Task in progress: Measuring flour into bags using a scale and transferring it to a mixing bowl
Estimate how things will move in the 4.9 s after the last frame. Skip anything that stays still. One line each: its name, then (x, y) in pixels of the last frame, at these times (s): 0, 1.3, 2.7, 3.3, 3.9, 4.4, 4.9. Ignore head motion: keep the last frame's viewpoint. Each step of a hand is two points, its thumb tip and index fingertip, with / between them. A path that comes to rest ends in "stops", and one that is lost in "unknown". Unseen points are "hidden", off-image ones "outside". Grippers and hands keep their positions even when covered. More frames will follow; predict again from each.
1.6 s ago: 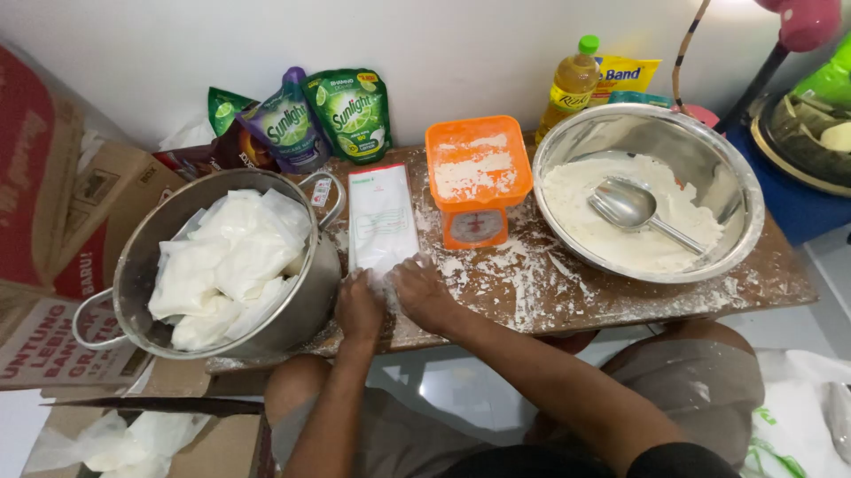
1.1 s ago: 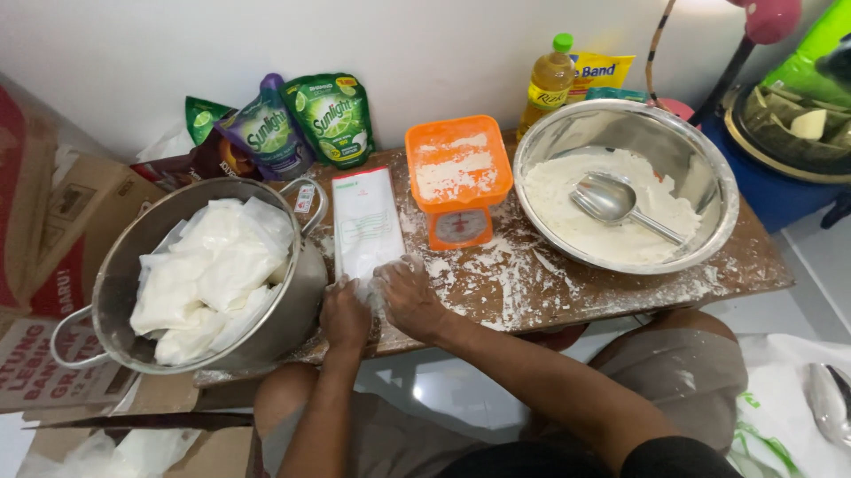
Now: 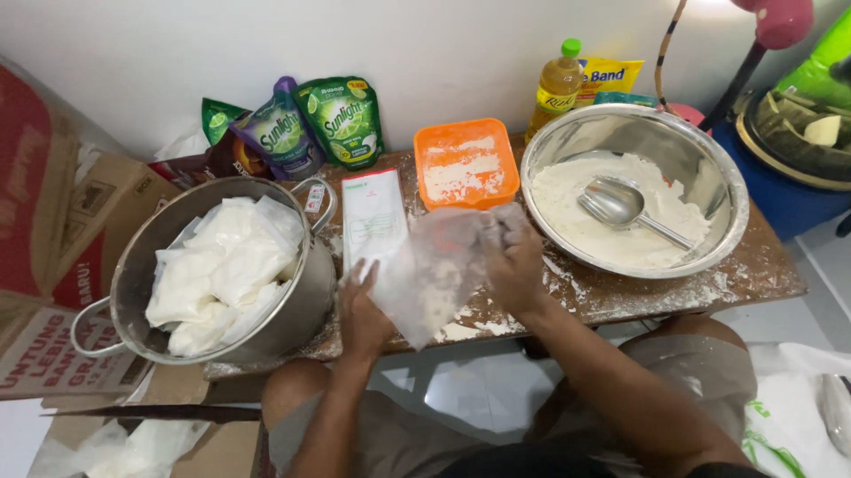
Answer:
clear plastic bag: (439, 270) (462, 285) (477, 276) (475, 282) (473, 277) (468, 281) (479, 273)
left hand: (391, 296)/(377, 258) (447, 293)/(446, 310) (454, 286)/(453, 288) (457, 277)/(457, 288) (480, 296)/(463, 286) (472, 286)/(455, 296) (448, 289)/(447, 299)
right hand: (482, 224)/(475, 239) (476, 311)/(477, 304) (491, 300)/(499, 297) (501, 280)/(492, 275) (474, 311)/(471, 274) (475, 298)/(479, 284) (502, 283)/(501, 277)

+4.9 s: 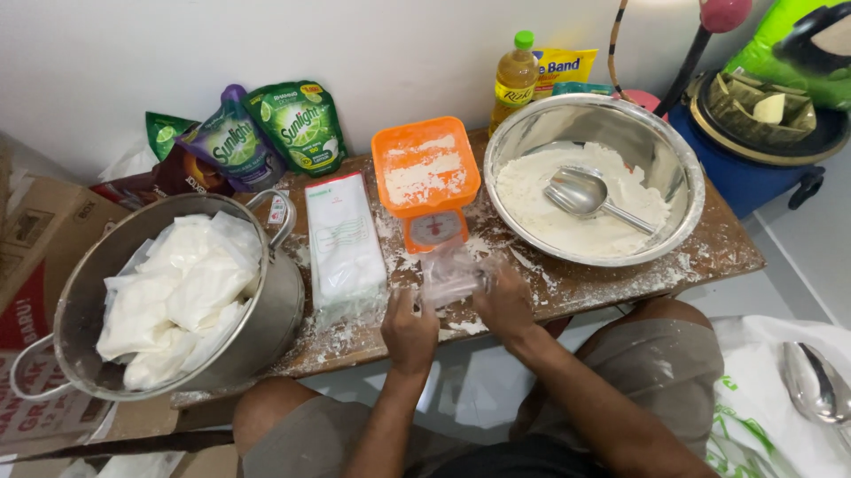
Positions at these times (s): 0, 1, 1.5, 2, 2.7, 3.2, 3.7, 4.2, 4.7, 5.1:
clear plastic bag: (449, 274) (450, 280) (443, 287) (438, 280) (443, 281) (444, 283) (441, 284) stops
left hand: (419, 293)/(418, 303) (418, 289)/(421, 291) (425, 284)/(424, 287) (444, 305)/(423, 294) (409, 307)/(415, 303) (418, 299)/(418, 305) (418, 301)/(419, 303) (430, 299)/(427, 309) (440, 305)/(436, 310) (429, 299)/(425, 290)
right hand: (473, 282)/(472, 276) (475, 288)/(472, 283) (467, 282)/(460, 279) (450, 307)/(456, 298) (465, 292)/(465, 291) (471, 292)/(467, 280) (465, 296)/(469, 303) (460, 295)/(453, 282) (456, 300)/(456, 287) (459, 302)/(455, 289)

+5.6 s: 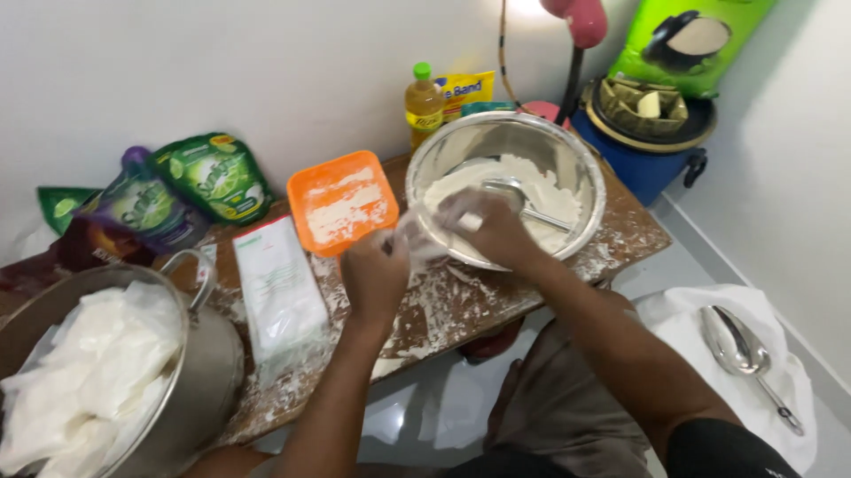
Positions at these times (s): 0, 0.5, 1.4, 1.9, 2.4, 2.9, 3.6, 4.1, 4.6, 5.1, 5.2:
clear plastic bag: (425, 234) (469, 189) (457, 190) (453, 190) (452, 191) (452, 192) (472, 216) (481, 222) (469, 231) stops
metal flour scoop: (511, 199) (508, 198) (553, 178) (534, 221) (479, 231) (495, 201) (514, 195) (499, 208) (492, 188) (544, 174) (542, 172)
left hand: (395, 233)/(393, 251) (450, 195)/(453, 203) (439, 200)/(441, 208) (435, 198)/(440, 207) (435, 200)/(438, 209) (435, 202)/(438, 209) (455, 212)/(460, 218) (476, 220)/(475, 225) (459, 223)/(461, 234) (455, 228)/(456, 240) (453, 226)/(456, 239)
right hand: (441, 226)/(447, 225) (520, 212)/(526, 206) (568, 168)/(572, 170) (541, 224)/(552, 215) (495, 233)/(497, 233) (513, 209)/(510, 214) (543, 186)/(552, 190) (508, 197)/(517, 200) (487, 184)/(495, 183) (553, 167)/(557, 170) (550, 168)/(554, 171)

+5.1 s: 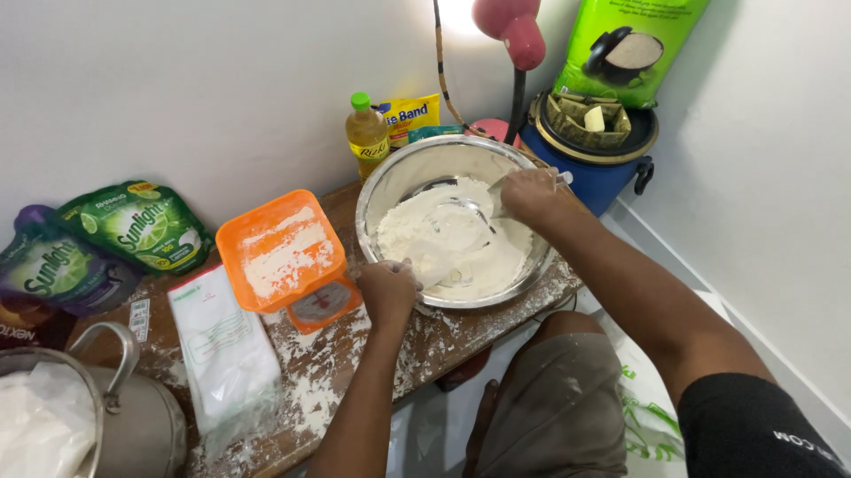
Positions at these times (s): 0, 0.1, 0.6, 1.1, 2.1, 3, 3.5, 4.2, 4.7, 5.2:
clear plastic bag: (428, 263) (428, 263) (425, 266) (425, 266) (437, 256) (426, 258) (424, 255) (427, 252) (447, 258) (451, 246)
metal flour scoop: (503, 197) (501, 195) (446, 200) (432, 223) (447, 234) (468, 201) (459, 223) stops
left hand: (414, 266)/(417, 279) (413, 264)/(417, 277) (409, 270)/(415, 283) (407, 270)/(412, 286) (416, 261)/(421, 271) (402, 261)/(404, 272) (402, 260)/(406, 271) (401, 258)/(406, 264) (440, 253)/(422, 261) (424, 240)/(426, 241)
right hand: (511, 190)/(516, 192) (509, 191)/(512, 192) (465, 188)/(466, 194) (440, 218)/(445, 217) (469, 226)/(466, 221) (487, 212)/(491, 203) (480, 232)/(483, 219) (446, 242)/(446, 240) (462, 243)/(467, 254) (470, 236)/(472, 239)

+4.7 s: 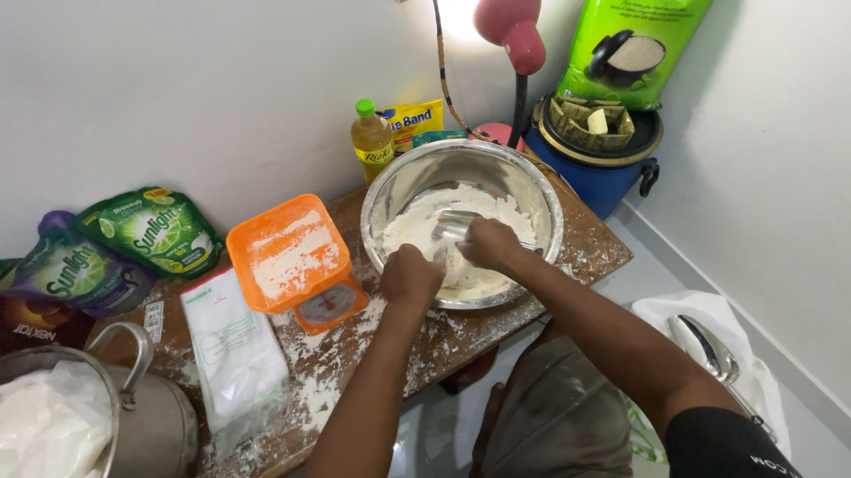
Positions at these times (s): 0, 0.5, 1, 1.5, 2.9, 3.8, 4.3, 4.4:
clear plastic bag: (449, 263) (453, 251) (453, 244) (337, 190) (273, 249) stops
left hand: (443, 258)/(424, 266) (427, 245)/(428, 247) (429, 245)/(433, 247) (288, 198)/(300, 198) (236, 255)/(234, 267) (214, 282)/(224, 293) (296, 398)/(307, 401) (307, 408)/(315, 411)
right hand: (464, 248)/(470, 259) (473, 241)/(474, 244) (474, 235)/(476, 238) (363, 155)/(367, 159) (275, 217)/(290, 220) (287, 197)/(304, 208) (368, 345)/(375, 349) (386, 358)/(382, 359)

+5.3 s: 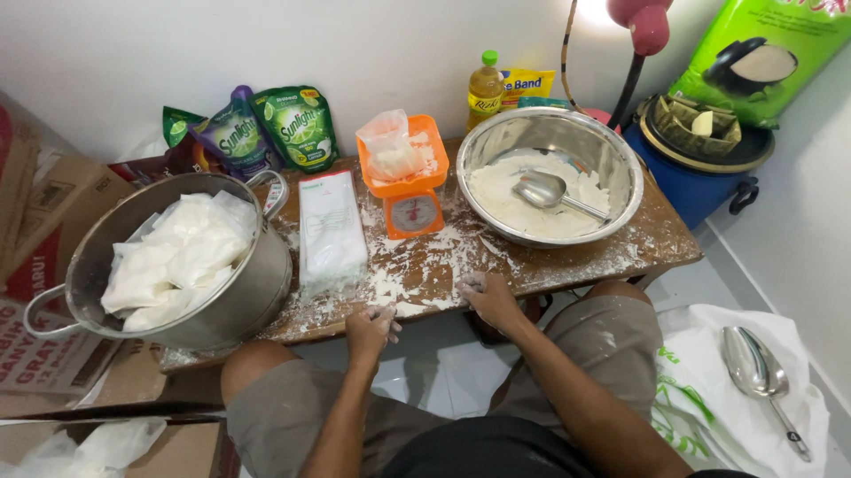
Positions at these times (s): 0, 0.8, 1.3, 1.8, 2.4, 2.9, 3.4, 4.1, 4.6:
clear plastic bag: (390, 146) (390, 146) (389, 150) (389, 134) (497, 115) (518, 208) (520, 203) (519, 210) (519, 161)
metal flour scoop: (549, 191) (549, 191) (549, 191) (549, 191) (549, 191) (549, 191) (541, 193) (594, 153) (587, 211)
left hand: (390, 310)/(393, 317) (350, 146)/(352, 151) (367, 141)/(370, 149) (361, 125)/(363, 143) (475, 107)/(477, 120) (504, 204)/(499, 209) (500, 192)/(498, 197) (494, 205)/(499, 213) (504, 153)/(506, 162)
right hand: (462, 287)/(458, 285) (415, 112)/(422, 123) (405, 128)/(412, 140) (405, 110)/(405, 120) (524, 90)/(520, 103) (531, 200)/(534, 202) (554, 209)/(562, 204) (608, 139)/(607, 147) (594, 200)/(600, 200)

